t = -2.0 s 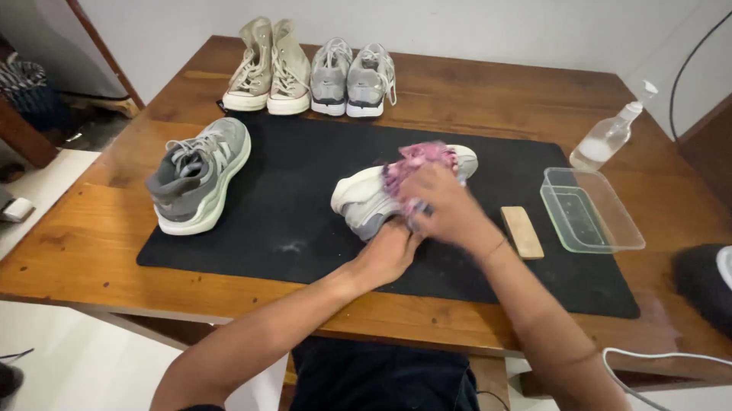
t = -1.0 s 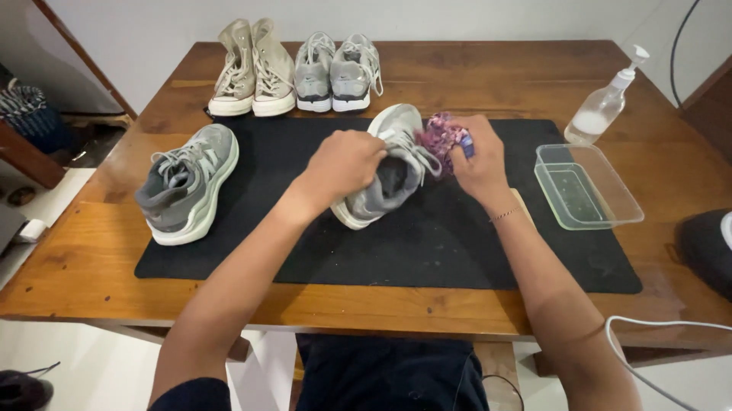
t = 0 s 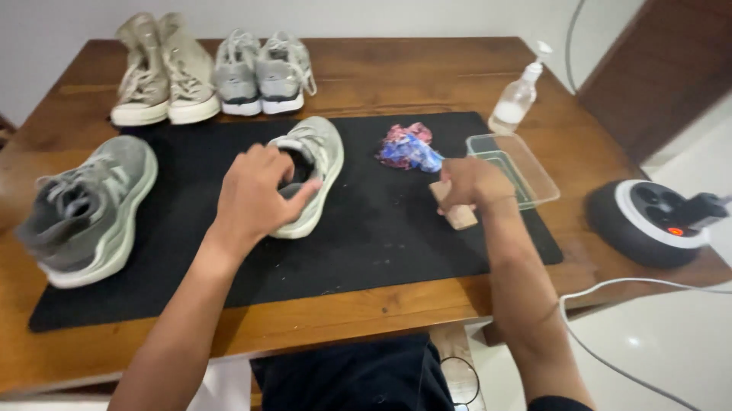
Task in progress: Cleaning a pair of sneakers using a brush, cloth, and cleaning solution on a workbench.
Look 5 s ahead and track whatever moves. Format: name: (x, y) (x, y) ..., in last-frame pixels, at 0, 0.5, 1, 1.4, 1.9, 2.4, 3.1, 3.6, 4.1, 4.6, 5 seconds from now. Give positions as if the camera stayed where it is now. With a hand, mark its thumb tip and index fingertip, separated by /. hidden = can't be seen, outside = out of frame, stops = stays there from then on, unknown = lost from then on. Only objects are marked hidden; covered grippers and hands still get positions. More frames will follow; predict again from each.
gray sneaker with white sole: (307, 171) (307, 175) (307, 173) (316, 181) (325, 178) (330, 183) (330, 184) (331, 182) stops
wooden shoe brush: (453, 205) (499, 153) (506, 147) (488, 145) (414, 135) (333, 191) (321, 207) (328, 193) (314, 214) (307, 212) (294, 233)
left hand: (317, 185)/(283, 183) (314, 186)/(288, 193) (320, 189)/(305, 183) (325, 191)/(311, 201) (292, 169)/(266, 190) (309, 168)/(294, 183) (308, 176)/(290, 188) (308, 170)/(295, 184) (308, 175)/(294, 187) (311, 181)/(291, 189) (312, 180)/(292, 188)
right hand: (443, 209)/(444, 184) (498, 161)/(497, 152) (504, 143)/(509, 138) (483, 134)/(496, 140) (435, 123)/(433, 116) (363, 205)/(351, 187) (359, 214)/(351, 211) (360, 208)/(354, 197) (349, 221)/(337, 213) (349, 224)/(335, 208) (328, 248)/(336, 227)

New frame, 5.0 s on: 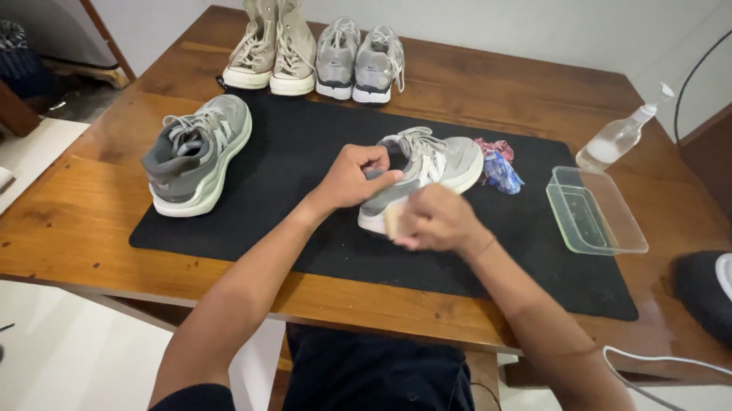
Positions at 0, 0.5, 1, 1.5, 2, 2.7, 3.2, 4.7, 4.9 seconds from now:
wooden shoe brush: (397, 219) (427, 183) (416, 186) (450, 166) (450, 165) (467, 156) (452, 166) (440, 170) (436, 178)
right hand: (399, 242)/(409, 224) (427, 198)/(439, 183) (413, 206)/(429, 199) (443, 177)/(459, 169) (445, 177)/(455, 172) (456, 167)/(475, 162) (444, 179)/(458, 169) (430, 183)/(449, 172) (429, 193)/(442, 182)

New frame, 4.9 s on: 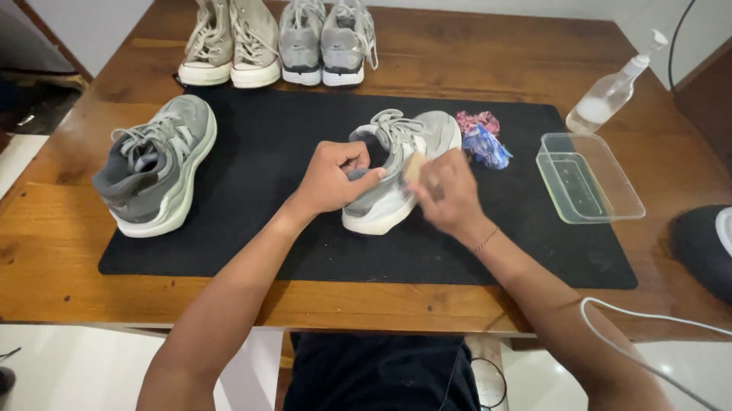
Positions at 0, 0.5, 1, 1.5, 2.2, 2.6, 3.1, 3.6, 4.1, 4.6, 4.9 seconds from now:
gray sneaker with white sole: (395, 169) (397, 159) (399, 142) (399, 138) (402, 144) (402, 144) (403, 143) (405, 147) (402, 146) (394, 142) (394, 139)
pink and blue cloth: (484, 139) (484, 139) (484, 139) (484, 139) (484, 139) (484, 139) (484, 139) (484, 139) (484, 139) (479, 142) (421, 176)
wooden shoe brush: (416, 169) (433, 173) (430, 178) (428, 191) (433, 180) (413, 194) (426, 169) (408, 182) (509, 207) (516, 213) (516, 213)
left hand: (383, 171)/(360, 176) (377, 168)/(357, 178) (372, 166)/(353, 173) (361, 153)/(346, 170) (364, 159)/(352, 174) (364, 157)/(350, 172) (363, 154)/(349, 172) (364, 162)/(350, 173) (365, 160)/(349, 172) (361, 153)/(345, 172) (363, 153)/(348, 171)
right hand: (409, 186)/(423, 172) (424, 189)/(443, 177) (420, 195)/(437, 186) (419, 206)/(436, 195) (422, 195)/(440, 187) (404, 213)/(423, 200) (415, 185)/(434, 177) (398, 201)/(416, 183) (480, 193)/(507, 187) (481, 149)/(475, 127) (405, 186)/(412, 177)

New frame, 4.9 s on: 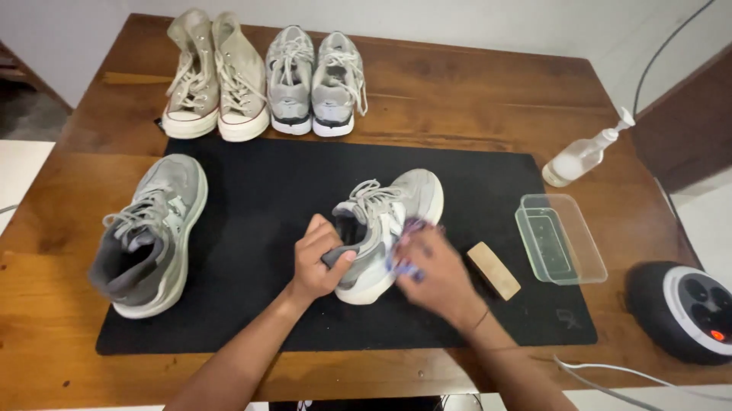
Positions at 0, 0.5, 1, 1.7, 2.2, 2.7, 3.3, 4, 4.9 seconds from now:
pink and blue cloth: (408, 249) (389, 260) (392, 270) (388, 270) (361, 298) (383, 271) (434, 218) (469, 210) (469, 210)
wooden shoe brush: (494, 271) (494, 271) (494, 271) (494, 271) (494, 271) (494, 271) (494, 271) (494, 271) (545, 218)
left hand: (356, 251)/(341, 259) (357, 251)/(344, 257) (368, 260)/(352, 265) (359, 253)/(345, 260) (362, 256)/(349, 264) (354, 249)/(344, 261) (359, 252)/(349, 261) (360, 252)/(346, 266) (352, 250)/(332, 269)
right hand: (394, 264)/(401, 255) (367, 282)/(373, 267) (374, 295)/(381, 285) (383, 296)/(384, 285) (366, 325)/(355, 304) (383, 291)/(377, 272) (435, 223)/(437, 213) (479, 245)/(485, 219) (537, 219)/(544, 216)

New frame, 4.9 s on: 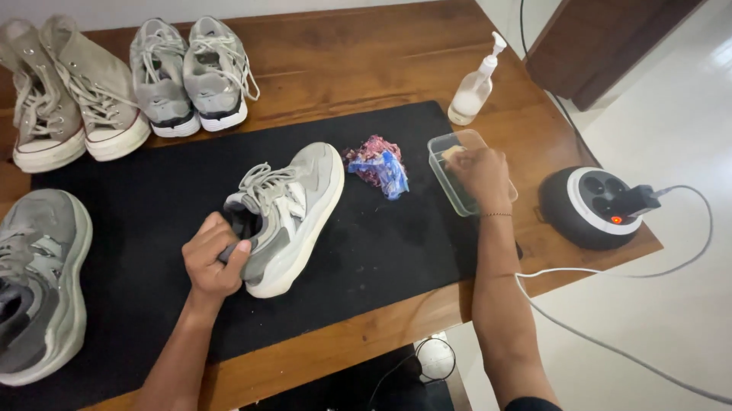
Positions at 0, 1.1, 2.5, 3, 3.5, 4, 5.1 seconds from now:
gray sneaker with white sole: (288, 218) (280, 218) (268, 223) (272, 216) (273, 213) stops
wooden shoe brush: (456, 156) (469, 144) (468, 141) (250, 279) (267, 236) (262, 280) (314, 180)
left hand: (248, 235)/(238, 261) (248, 239)/(235, 257) (237, 247)/(229, 258) (231, 236)/(235, 258) (232, 233)/(238, 257) (240, 236)/(242, 259) (240, 234)/(240, 257)
right hand: (450, 160)/(455, 155) (467, 149)/(473, 139) (474, 142)/(477, 133) (275, 288)/(263, 284) (283, 251)/(288, 244) (275, 295)/(279, 287) (326, 195)/(329, 190)

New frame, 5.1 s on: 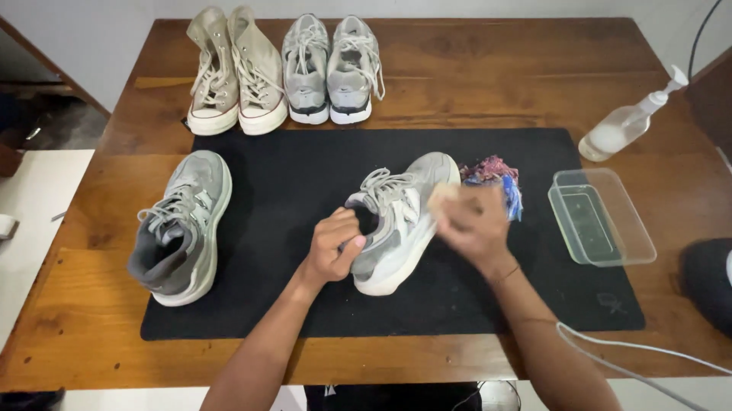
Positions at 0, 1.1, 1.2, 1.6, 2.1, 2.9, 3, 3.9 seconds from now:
wooden shoe brush: (445, 200) (444, 206) (449, 196) (460, 193) (415, 259) (394, 268) (426, 231) (382, 278)
left hand: (363, 234)/(353, 254) (376, 243)/(361, 255) (378, 244)/(360, 257) (375, 243)/(358, 257) (366, 236)/(349, 253) (372, 239)/(355, 255) (373, 239)/(357, 255) (363, 237)/(354, 256)
right hand: (441, 212)/(445, 208) (437, 220)/(441, 212) (446, 207)/(448, 201) (452, 203)/(454, 194) (404, 276)/(405, 267) (394, 294)/(400, 283) (414, 252)/(420, 242) (382, 296)/(383, 292)

